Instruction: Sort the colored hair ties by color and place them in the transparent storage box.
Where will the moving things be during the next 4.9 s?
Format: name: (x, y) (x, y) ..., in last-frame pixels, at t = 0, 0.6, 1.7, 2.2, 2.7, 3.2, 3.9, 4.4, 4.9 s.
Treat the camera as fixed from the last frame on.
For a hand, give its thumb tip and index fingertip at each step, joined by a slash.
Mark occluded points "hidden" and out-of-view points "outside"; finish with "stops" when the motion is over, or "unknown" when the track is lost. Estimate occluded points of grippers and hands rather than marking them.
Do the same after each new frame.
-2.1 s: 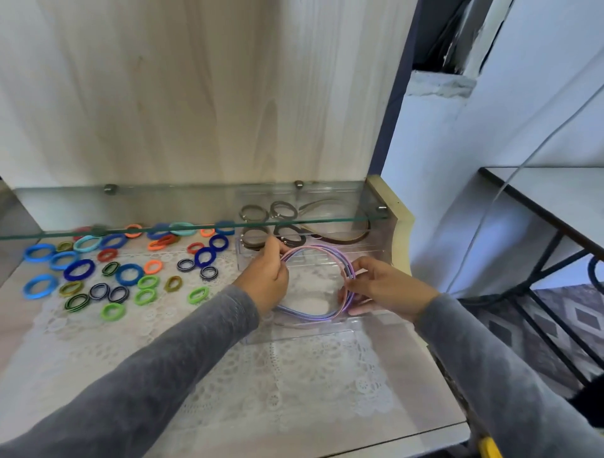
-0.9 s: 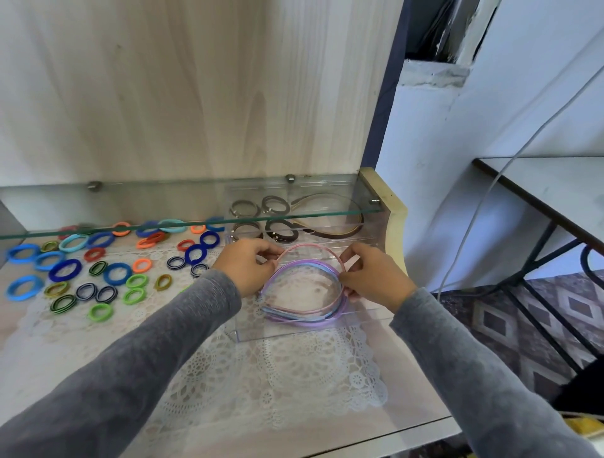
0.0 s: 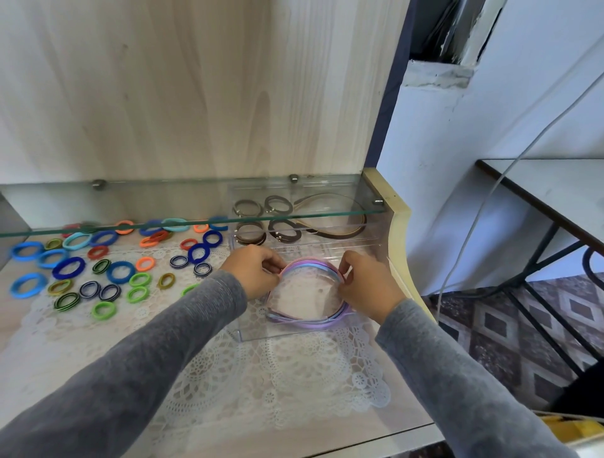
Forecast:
bunch of pastel headbands: (308, 294) (306, 295) (309, 294) (309, 295) (308, 295) (302, 294) (347, 290) (361, 288) (361, 288)
left hand: (278, 277)/(289, 269) (278, 282)/(290, 269) (282, 286)/(288, 261) (282, 315)/(292, 264) (291, 294)/(296, 258) (260, 278)/(273, 243) (260, 283)/(270, 247) (227, 274)/(237, 252) (105, 315)/(110, 289)
right hand: (346, 283)/(340, 273) (348, 278)/(339, 283) (353, 276)/(336, 273) (353, 280)/(341, 277) (347, 279)/(340, 267) (320, 273)/(314, 269) (367, 267)/(367, 282) (288, 266)/(283, 256) (155, 301)/(153, 282)

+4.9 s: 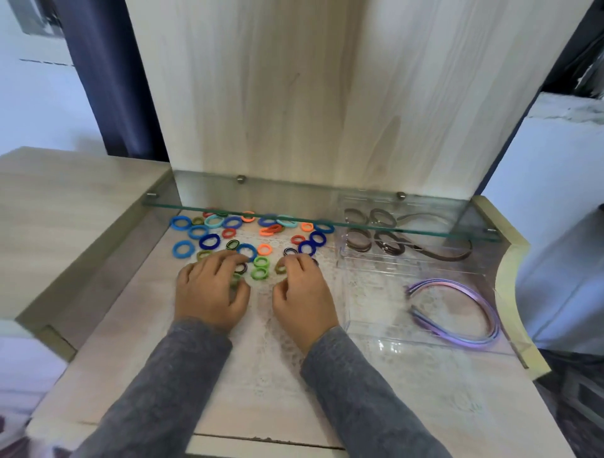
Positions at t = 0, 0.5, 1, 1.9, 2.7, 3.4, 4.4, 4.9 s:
lime green hair tie: (237, 280) (237, 281) (250, 292) (251, 294) stops
lime green hair tie: (299, 279) (296, 279) (292, 277) (248, 291) (251, 291) (251, 291) (251, 291) (246, 294)
navy striped hair tie: (240, 268) (240, 268) (240, 268) (236, 277) (235, 279) (253, 286) (249, 288) (248, 292)
olive hair tie: (280, 268) (280, 268) (280, 268) (280, 268) (281, 272) (282, 276) (250, 285) (249, 289)
left hand: (241, 284)/(243, 264) (229, 290)/(232, 285) (250, 298)/(250, 295) (223, 283)/(225, 276) (231, 289)/(229, 286) (235, 289)/(245, 288) (219, 292)/(236, 273) (222, 292)/(240, 275)
right hand: (282, 281)/(279, 265) (299, 296)/(302, 276) (301, 288)/(297, 280) (256, 294)/(253, 292) (282, 280)/(287, 276) (282, 282)/(287, 280) (261, 285)/(258, 285) (256, 304)/(251, 292)

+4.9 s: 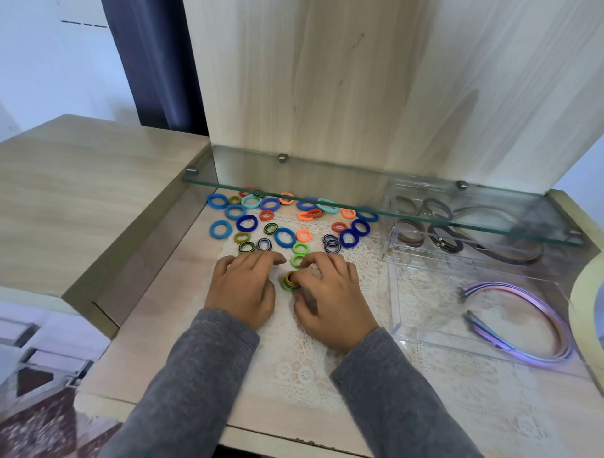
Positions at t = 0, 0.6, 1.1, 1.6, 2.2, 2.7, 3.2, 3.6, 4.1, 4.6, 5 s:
lime green hair tie: (289, 286) (289, 289) (341, 289) (406, 303) (403, 321) (407, 332) stops
lime green hair tie: (288, 283) (290, 286) (342, 286) (408, 300) (405, 318) (409, 329) (411, 331) (409, 326) stops
navy striped hair tie: (290, 281) (292, 282) (343, 281) (411, 296) (407, 313) (409, 325) (412, 327) (409, 321) stops
olive hair tie: (291, 279) (293, 279) (345, 277) (412, 292) (407, 309) (409, 321) stops
left hand: (262, 279)/(281, 262) (273, 292)/(295, 270) (323, 285)/(350, 260) (391, 300)/(420, 279) (395, 323)/(416, 287) (403, 332)/(409, 300) (397, 331)/(408, 320) (398, 333)/(409, 314) (410, 339)/(405, 308) (408, 338)/(409, 290) (323, 278)/(323, 251)
right hand: (298, 294)/(293, 282) (295, 283)/(292, 278) (351, 286)/(348, 279) (413, 299)/(408, 291) (405, 313)/(399, 307) (419, 320)/(395, 318) (441, 316)/(398, 322) (437, 306)/(417, 319) (433, 305)/(417, 317) (437, 304)/(416, 313) (388, 270)/(376, 262)

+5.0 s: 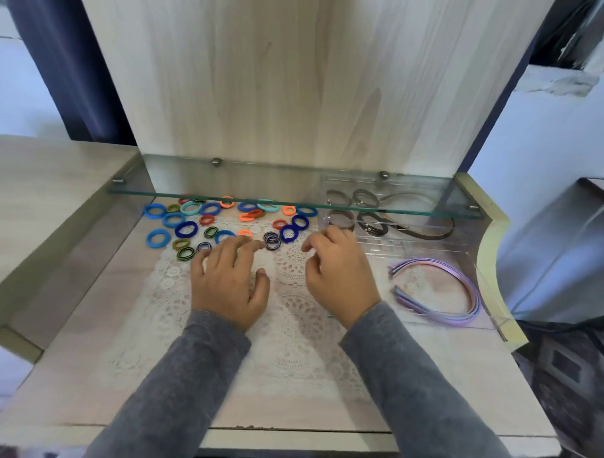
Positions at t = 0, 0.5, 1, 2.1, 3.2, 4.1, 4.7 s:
dark green striped hair tie: (186, 253) (186, 253) (201, 263) (226, 279) stops
navy striped hair tie: (273, 244) (273, 244) (270, 249) (225, 274) stops
navy striped hair tie: (204, 247) (204, 247) (204, 247) (204, 249) (227, 271) (223, 274) (225, 276)
lime green hair tie: (240, 260) (240, 260) (240, 260) hidden (245, 261) (224, 269) (228, 273)
left hand: (259, 272)/(259, 247) (182, 264)/(178, 252) (196, 269)/(193, 267) (198, 259)/(203, 252) (215, 283)/(222, 277) (189, 273)/(204, 257) (191, 273)/(207, 256)
right hand: (317, 257)/(307, 251) (270, 252)/(272, 234) (273, 255)/(275, 248) (226, 281)/(229, 264) (251, 265)/(247, 261) (234, 271)/(231, 269) (230, 288)/(230, 277)

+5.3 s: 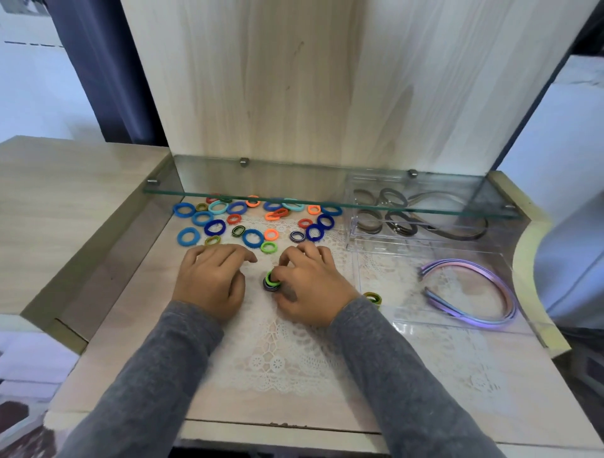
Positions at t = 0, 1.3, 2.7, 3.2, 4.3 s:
dark green striped hair tie: (270, 286) (367, 278) (391, 313) stops
navy striped hair tie: (270, 284) (368, 275) (391, 310) stops
navy striped hair tie: (271, 281) (370, 272) (391, 307) stops
lime green hair tie: (274, 279) (374, 267) (392, 303) stops
left hand: (233, 271)/(250, 260) (344, 275)/(372, 252) (373, 324)/(388, 295) (374, 325)/(389, 295) (390, 322)/(376, 296)
right hand: (274, 290)/(271, 276) (366, 278)/(364, 269) (408, 298)/(386, 299) (429, 277)/(390, 284) (420, 290)/(393, 293)

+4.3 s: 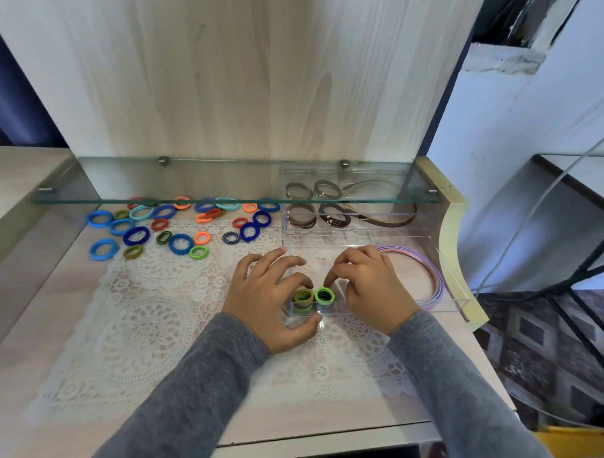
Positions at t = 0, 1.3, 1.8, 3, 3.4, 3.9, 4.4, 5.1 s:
olive hair tie: (133, 252) (133, 252) (133, 252) (186, 278) stops
lime green hair tie: (199, 252) (199, 252) (193, 253) (194, 262) (184, 273) stops
dark green striped hair tie: (164, 237) (164, 237) (164, 237) (164, 237) (164, 237) (163, 237) (158, 248) (182, 263)
navy striped hair tie: (231, 238) (231, 238) (231, 238) (231, 238) (231, 238) (231, 238) (228, 237) (224, 250)
left hand: (321, 317)/(309, 292) (194, 263)/(193, 245) (132, 269)/(117, 251) (171, 273)/(175, 272) (148, 263)/(148, 252) (160, 249)/(151, 237) (161, 251)/(152, 249) (169, 273)/(176, 267)
right hand: (350, 281)/(326, 286) (253, 277)/(232, 270) (205, 266)/(198, 240) (202, 265)/(200, 263) (189, 275)/(188, 267) (188, 277)/(186, 267) (238, 257)/(235, 235) (231, 262)/(232, 253)

